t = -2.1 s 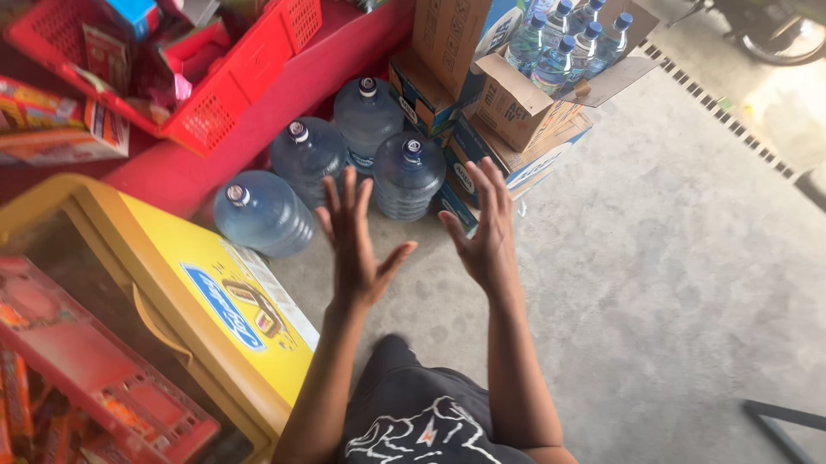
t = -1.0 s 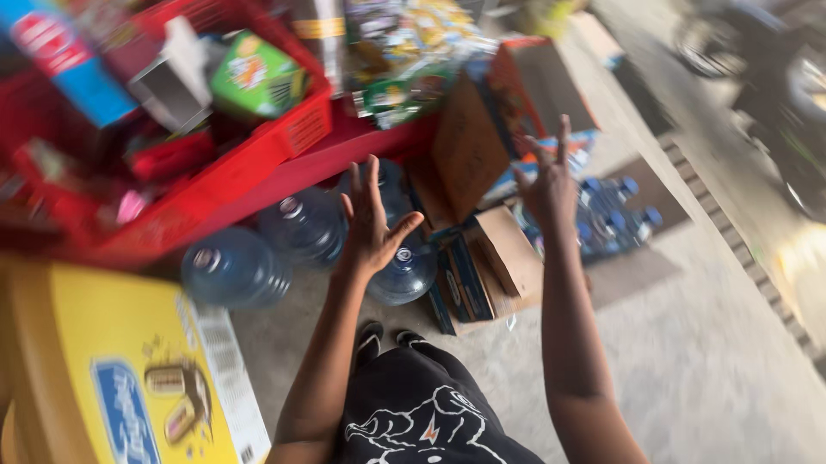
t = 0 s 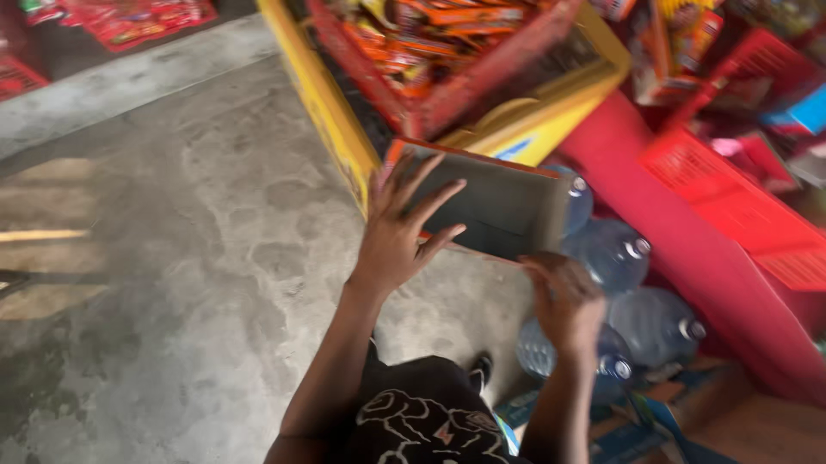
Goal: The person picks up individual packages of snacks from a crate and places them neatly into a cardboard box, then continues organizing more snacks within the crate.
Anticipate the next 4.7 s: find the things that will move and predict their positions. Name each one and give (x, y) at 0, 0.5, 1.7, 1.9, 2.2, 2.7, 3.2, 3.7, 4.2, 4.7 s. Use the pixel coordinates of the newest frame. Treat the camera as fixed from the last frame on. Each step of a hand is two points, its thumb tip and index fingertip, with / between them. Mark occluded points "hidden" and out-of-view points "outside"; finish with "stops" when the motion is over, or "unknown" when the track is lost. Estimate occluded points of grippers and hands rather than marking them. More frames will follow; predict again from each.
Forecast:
orange cardboard display box: (480, 206) (271, 100) outside outside outside outside outside outside outside outside
long orange snack stick: hidden hidden hidden hidden hidden hidden outside outside (359, 29) outside
left hand: (462, 231)/(459, 184) (248, 120)/(245, 105) outside outside outside outside outside outside outside outside
right hand: (535, 265)/(532, 261) (375, 162)/(363, 157) outside outside (369, 1)/outside outside outside outside (342, 21)/(365, 49) outside

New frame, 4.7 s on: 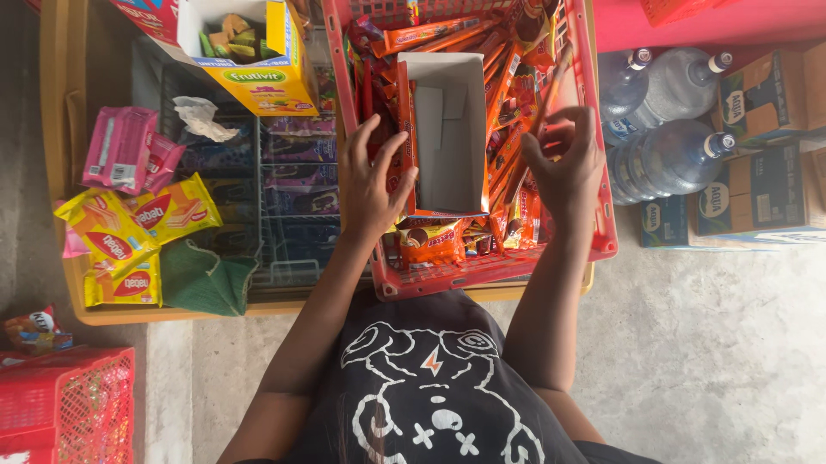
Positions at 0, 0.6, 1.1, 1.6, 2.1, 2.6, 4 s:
long orange snack stick: (541, 113) (422, 136) (419, 148) stops
long orange snack stick: (502, 88) (502, 88) (502, 88) (502, 92) (508, 78) (439, 140) (435, 150)
right hand: (526, 139)/(559, 126) (420, 155)/(432, 130) (513, 117)/(505, 95) (472, 121)/(503, 110) (504, 137)/(513, 101) (445, 171)/(446, 140) (477, 164)/(461, 132)

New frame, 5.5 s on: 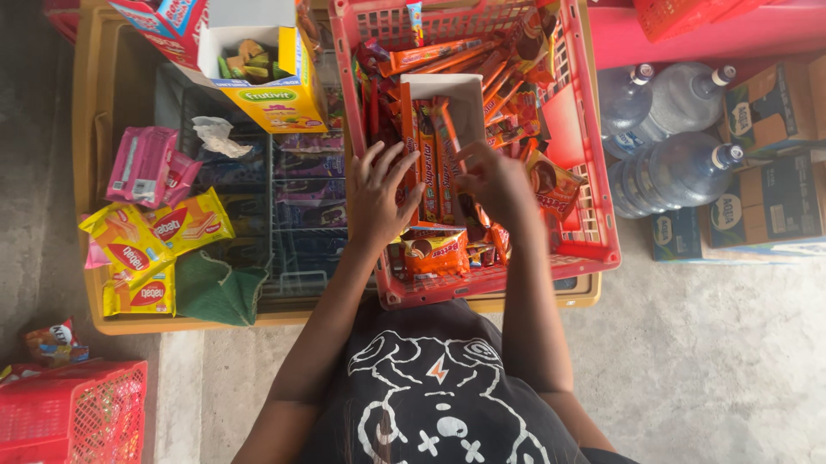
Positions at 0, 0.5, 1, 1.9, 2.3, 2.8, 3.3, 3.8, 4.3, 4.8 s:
long orange snack stick: (454, 142) (455, 148) (453, 147) (454, 159) stops
long orange snack stick: hidden (514, 174) (514, 174) (514, 177) (511, 168) (518, 143) (464, 154) (459, 151) stops
right hand: (462, 175)/(467, 151) (463, 169)/(465, 153) (462, 175)/(458, 162) (513, 174)/(537, 160) (525, 161)/(532, 150) (524, 132)/(522, 129) (436, 170)/(453, 135) (450, 196)/(465, 168) (462, 186)/(470, 171) (463, 190)/(466, 161)

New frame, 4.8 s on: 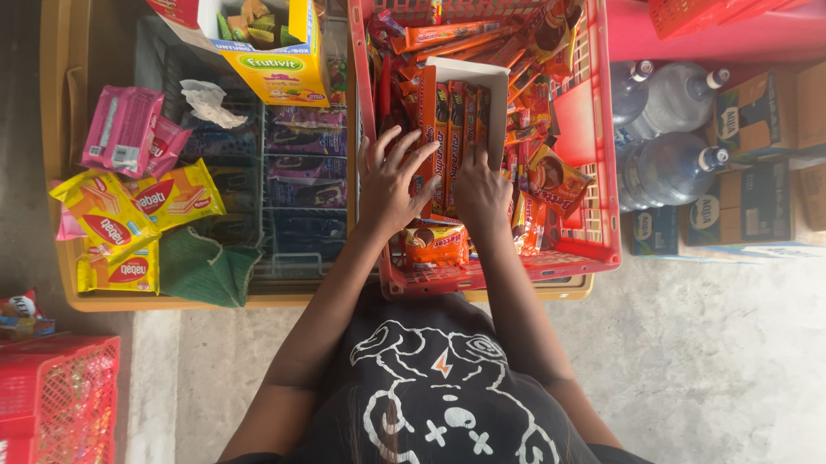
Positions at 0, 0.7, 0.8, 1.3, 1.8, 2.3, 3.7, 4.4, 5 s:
long orange snack stick: (481, 139) (508, 152) (508, 152) (508, 152) (508, 152) (508, 152) (508, 152) (508, 152) hidden
long orange snack stick: (529, 131) (529, 131) (529, 131) (550, 123) (543, 111) (448, 142) (451, 151) (451, 151) hidden
long orange snack stick: hidden hidden hidden hidden hidden (526, 89) (523, 92) (554, 107) (450, 156)
right hand: (475, 178)/(479, 149) (567, 120)/(553, 102) (552, 122)/(545, 104) (532, 125)/(545, 115) (530, 117)/(590, 78) (436, 158)/(444, 140) (490, 127)/(495, 111) (543, 136)/(545, 130) (453, 167)/(462, 132)

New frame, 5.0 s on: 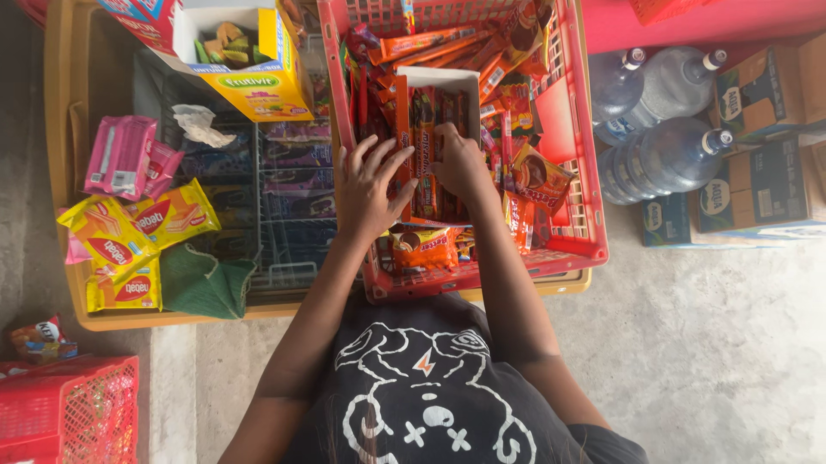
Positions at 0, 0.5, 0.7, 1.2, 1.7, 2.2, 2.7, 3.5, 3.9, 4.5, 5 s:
long orange snack stick: hidden hidden (499, 77) (499, 77) (516, 89) (549, 66) (538, 69) (490, 154) (500, 103) (436, 165) (436, 160)
right hand: (432, 168)/(438, 132) (434, 168)/(433, 145) (432, 148)/(438, 134) (486, 105)/(476, 85) (483, 101)/(491, 102) (532, 78)/(540, 70) (525, 84)/(521, 96) (484, 133)/(485, 130) (495, 137)/(492, 131) (436, 188)/(451, 147) (451, 175)/(446, 149)

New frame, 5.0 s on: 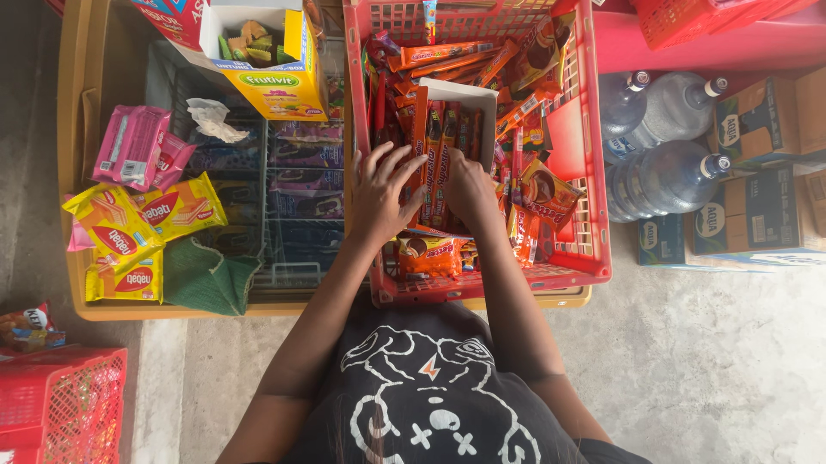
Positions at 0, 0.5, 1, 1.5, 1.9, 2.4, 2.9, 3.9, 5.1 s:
long orange snack stick: (524, 110) (524, 110) (527, 108) (543, 105) (467, 162) (462, 154) (460, 154) (466, 170) (466, 170)
long orange snack stick: (497, 63) (497, 63) (497, 63) (497, 63) (497, 63) (497, 63) (497, 63) (497, 63) (521, 53)
right hand: (459, 180)/(455, 154) (464, 158)/(454, 142) (492, 122)/(489, 117) (532, 126)/(563, 97) (461, 186)/(465, 151) (464, 175)/(464, 164) (461, 178)/(463, 163) (461, 158)/(461, 139) (483, 69)/(488, 73)

